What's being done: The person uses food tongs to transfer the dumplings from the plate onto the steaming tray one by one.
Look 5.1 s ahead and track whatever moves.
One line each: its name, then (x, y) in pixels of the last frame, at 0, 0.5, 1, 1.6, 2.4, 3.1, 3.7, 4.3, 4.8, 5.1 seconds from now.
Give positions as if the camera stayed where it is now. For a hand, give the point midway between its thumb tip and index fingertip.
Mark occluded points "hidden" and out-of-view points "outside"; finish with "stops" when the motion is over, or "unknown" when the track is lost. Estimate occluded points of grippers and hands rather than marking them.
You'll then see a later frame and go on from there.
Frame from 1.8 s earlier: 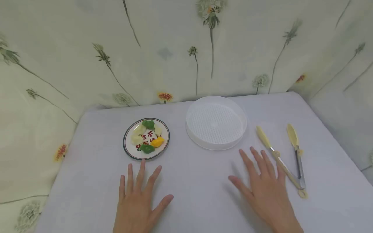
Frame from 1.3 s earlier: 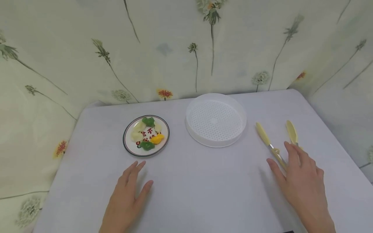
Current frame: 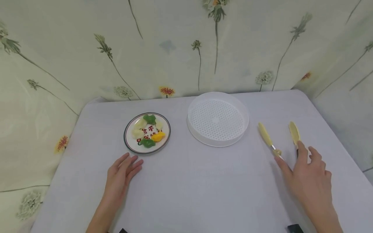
yellow-tipped metal food tongs: (288, 152) (288, 152) (289, 152) (291, 149) (293, 144) (241, 142) (203, 149) (185, 150) (177, 149) (171, 148)
right hand: (292, 150) (294, 151) (293, 165) (298, 157) (298, 152) (249, 148) (213, 153) (196, 154) (188, 152) (184, 152)

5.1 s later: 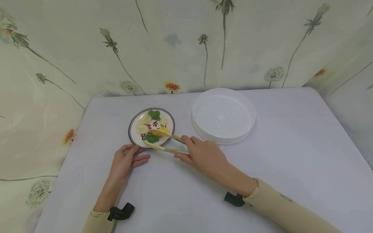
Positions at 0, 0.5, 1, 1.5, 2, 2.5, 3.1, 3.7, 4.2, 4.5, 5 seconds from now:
yellow-tipped metal food tongs: (174, 144) (173, 145) (175, 146) (204, 132) (230, 130) (230, 132) (214, 135) (188, 140) (183, 140) stops
green dumpling: (152, 138) (152, 138) (152, 137) (177, 116) (206, 115) (203, 121) stops
right hand: (187, 148) (186, 149) (188, 149) (214, 136) (239, 136) (238, 138) (223, 140) (198, 144) (193, 144) stops

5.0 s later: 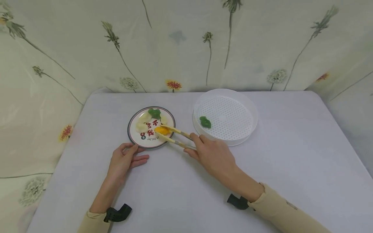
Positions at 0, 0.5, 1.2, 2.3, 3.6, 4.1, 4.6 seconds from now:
yellow-tipped metal food tongs: (185, 140) (203, 134) (236, 126) (199, 137) (181, 131) (191, 133) (230, 125)
orange-yellow dumpling: (163, 131) (178, 120) (214, 111) (210, 115) stops
cream-white dumpling: (164, 120) (164, 120) (164, 120) (164, 120) (164, 120) (169, 120) (207, 109)
right hand: (195, 144) (213, 138) (244, 133) (209, 143) (192, 137) (202, 138) (239, 131)

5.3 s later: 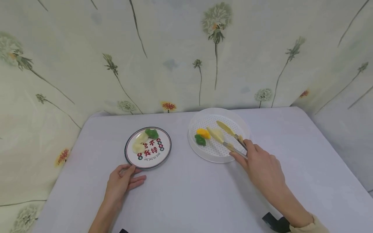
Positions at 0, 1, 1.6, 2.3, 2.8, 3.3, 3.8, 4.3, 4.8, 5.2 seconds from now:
yellow-tipped metal food tongs: (235, 142) (198, 144) (174, 147) (168, 145) (168, 146) (185, 145) (220, 133) (227, 132) (213, 138) (199, 142)
green dumpling: (152, 133) (152, 133) (152, 133) (151, 134) (150, 135) (163, 130) (199, 115) (205, 118) (208, 120) (208, 120)
right hand: (243, 148) (207, 150) (186, 152) (180, 150) (181, 153) (196, 150) (228, 140) (236, 139) (223, 143) (209, 148)

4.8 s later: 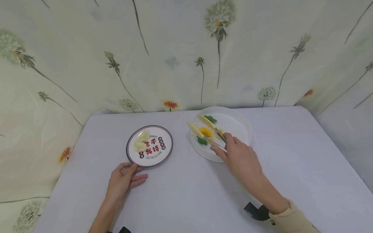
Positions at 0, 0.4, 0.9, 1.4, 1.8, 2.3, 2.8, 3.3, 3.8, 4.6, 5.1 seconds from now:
yellow-tipped metal food tongs: (215, 137) (201, 141) (180, 151) (163, 153) (160, 153) (160, 154) (174, 150) (209, 136) (229, 135) (213, 136) (189, 143)
cream-white dumpling: (140, 146) (140, 146) (140, 146) (140, 146) (140, 146) (141, 146) (152, 140) (186, 121) (209, 121) (210, 124) (210, 124)
right hand: (225, 142) (211, 148) (191, 156) (176, 158) (174, 159) (173, 159) (186, 156) (218, 142) (238, 142) (222, 143) (199, 149)

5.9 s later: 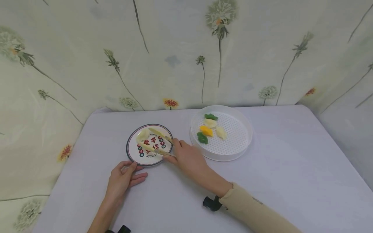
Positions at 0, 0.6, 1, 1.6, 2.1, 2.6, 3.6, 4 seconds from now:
yellow-tipped metal food tongs: (164, 145) (160, 143) (162, 144) (188, 143) (223, 142) (235, 145) (216, 147) (197, 155)
cream-white dumpling: (143, 135) (143, 135) (145, 134) (164, 130) (200, 126) (213, 129) (216, 136) (216, 136)
right hand: (177, 149) (173, 147) (175, 148) (198, 147) (232, 147) (244, 151) (226, 152) (207, 158)

